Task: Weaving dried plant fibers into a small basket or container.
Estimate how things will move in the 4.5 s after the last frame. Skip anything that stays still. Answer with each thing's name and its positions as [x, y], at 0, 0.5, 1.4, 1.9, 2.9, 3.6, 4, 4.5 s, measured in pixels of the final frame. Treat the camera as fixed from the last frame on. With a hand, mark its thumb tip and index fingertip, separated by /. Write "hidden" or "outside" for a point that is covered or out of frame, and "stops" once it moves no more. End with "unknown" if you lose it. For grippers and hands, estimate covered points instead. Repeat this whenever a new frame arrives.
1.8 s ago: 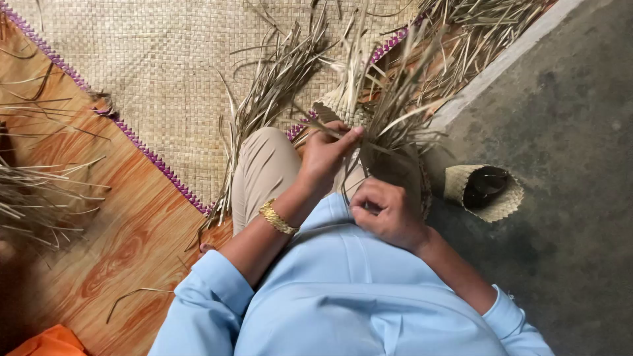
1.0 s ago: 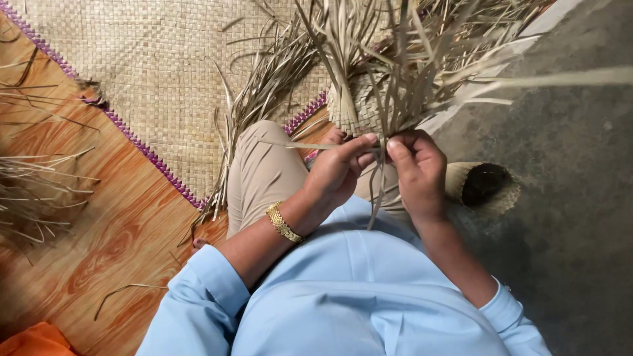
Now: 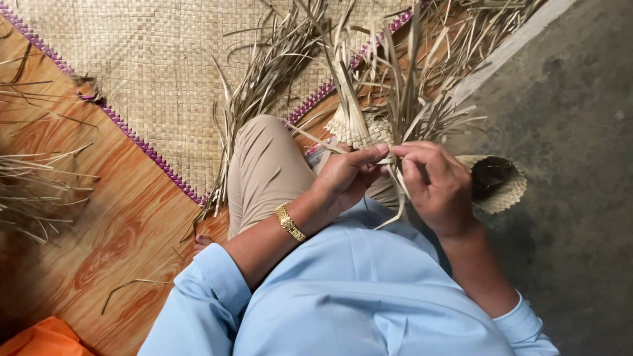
partly woven straw basket with loose strands: [374, 131] [380, 131] [376, 131] [375, 133] [373, 132] [371, 120] [381, 122] [394, 137]
left hand: [387, 147]/[376, 154] [397, 150]/[386, 154] [404, 148]/[390, 163] [401, 152]/[389, 162] [399, 156]/[390, 141] [400, 148]/[384, 147] [399, 147]/[384, 142] [401, 157]/[378, 139]
right hand: [405, 157]/[404, 161] [411, 158]/[410, 161] [404, 156]/[405, 163] [402, 158]/[407, 165] [399, 158]/[403, 160] [404, 141]/[402, 136] [404, 148]/[409, 149] [486, 94]/[491, 102]

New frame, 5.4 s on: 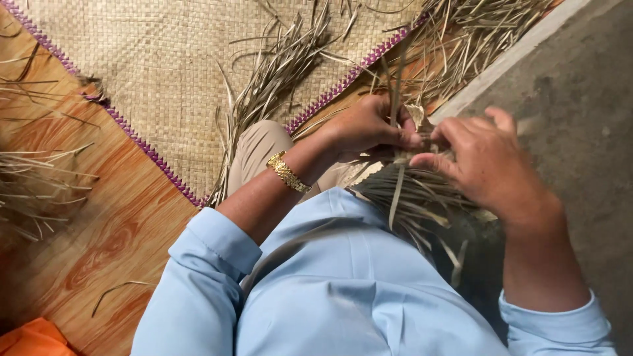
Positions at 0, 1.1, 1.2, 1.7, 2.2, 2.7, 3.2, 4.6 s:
left hand: [419, 142]/[410, 137] [395, 148]/[393, 148] [395, 143]/[391, 144] [396, 154]/[393, 149] [397, 142]/[400, 149] [410, 153]/[414, 147] [410, 156]/[412, 157] [405, 154]/[398, 160]
right hand: [413, 167]/[438, 146] [424, 150]/[424, 166] [419, 150]/[416, 162] [413, 156]/[410, 169] [420, 148]/[419, 149] [431, 147]/[433, 128] [409, 135]/[417, 132] [415, 148]/[423, 147]

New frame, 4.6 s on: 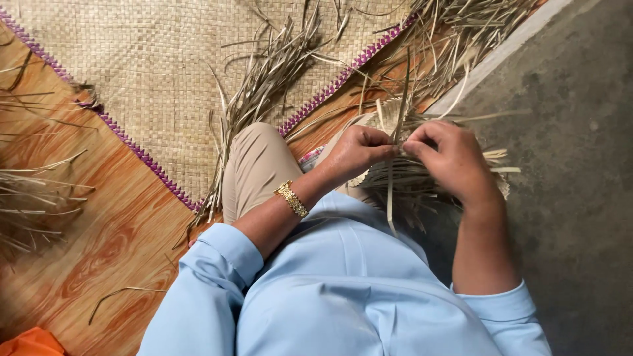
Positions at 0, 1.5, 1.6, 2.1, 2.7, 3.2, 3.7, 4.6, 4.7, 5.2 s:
partly woven straw basket with loose strands: [394, 136] [376, 130] [377, 130] [382, 137] [381, 136] [385, 141] [384, 138] stops
left hand: [395, 152]/[389, 158] [395, 137]/[396, 144] [392, 138]/[392, 143] [389, 140]/[394, 150] [394, 145]/[392, 154] [402, 159]/[398, 160] [396, 150]/[390, 151] [389, 141]/[385, 144] [391, 142]/[388, 145] [407, 143]/[400, 146]
right hand: [404, 144]/[412, 144] [382, 166]/[377, 168] [380, 169]/[376, 175] [412, 123]/[420, 125] [399, 137]/[403, 129] [411, 157]/[392, 144] [396, 144]/[395, 140] [418, 195]/[425, 184] [409, 201]/[411, 192] [395, 200]/[393, 199]

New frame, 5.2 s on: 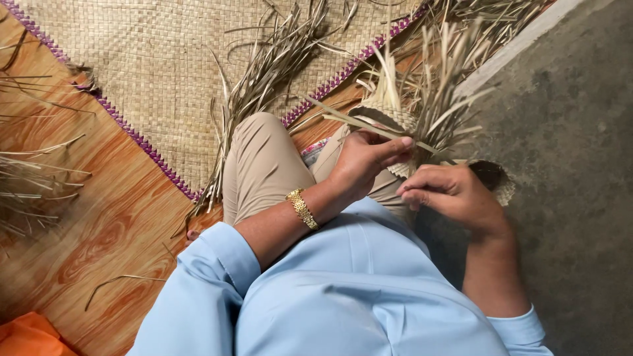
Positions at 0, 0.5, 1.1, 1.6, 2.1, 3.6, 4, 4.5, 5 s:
partly woven straw basket with loose strands: [392, 131] [390, 129] [390, 129] [388, 133] [388, 134] [387, 125] [388, 123] [384, 121] [388, 115]
left hand: [416, 139]/[408, 142] [414, 146]/[402, 145] [408, 148]/[398, 150] [413, 153]/[403, 153] [415, 154]/[405, 155] [407, 149]/[399, 150] [403, 155]/[398, 155] [405, 154]/[399, 154] [394, 147]/[401, 117]
right hand: [403, 197]/[401, 196] [425, 154]/[435, 146] [418, 144]/[420, 147] [414, 152]/[414, 150] [421, 151]/[422, 149] [420, 147]/[421, 145] [414, 149]/[415, 150] [416, 148]/[414, 146] [423, 140]/[422, 139]

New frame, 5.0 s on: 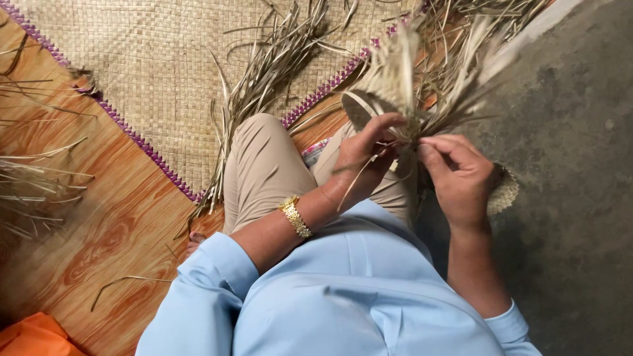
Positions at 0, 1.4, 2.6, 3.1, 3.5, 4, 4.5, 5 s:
partly woven straw basket with loose strands: [388, 117] [389, 130] [391, 128] [387, 122] [384, 118] [405, 139] [400, 140] [400, 140]
left hand: [395, 149]/[401, 119] [394, 158]/[390, 146] [399, 153]/[398, 142] [387, 130]/[390, 119] [379, 137]/[361, 123] [405, 152]/[404, 143] [403, 160]/[400, 151] [401, 157]/[400, 146]
right hand: [424, 142]/[423, 141] [402, 154]/[396, 146] [403, 149]/[408, 145] [463, 91]/[469, 96] [453, 120]/[460, 114] [420, 146]/[418, 141] [408, 147]/[409, 145] [417, 150]/[417, 145]

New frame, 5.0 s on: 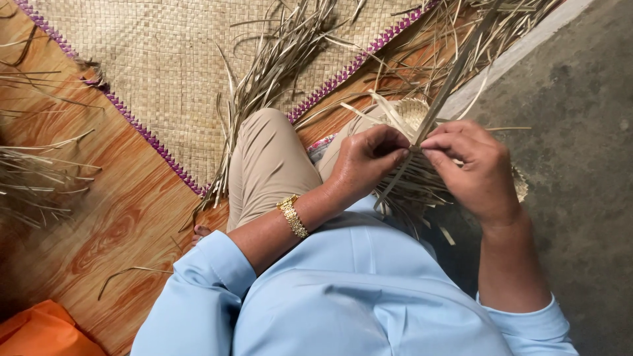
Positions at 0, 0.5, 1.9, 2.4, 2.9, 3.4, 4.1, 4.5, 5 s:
left hand: [409, 155]/[408, 145] [409, 158]/[407, 147] [402, 150]/[404, 137] [401, 155]/[403, 143] [404, 163]/[408, 155] [405, 163]/[409, 150] [396, 163]/[401, 157] [400, 164]/[401, 155] [400, 163]/[405, 160]
right hand: [425, 149]/[425, 143] [424, 152]/[420, 151] [440, 142]/[445, 130] [426, 154]/[434, 153] [412, 145]/[418, 142] [428, 127]/[433, 132] [426, 162]/[434, 168] [428, 160]/[436, 158] [436, 157]/[437, 148]

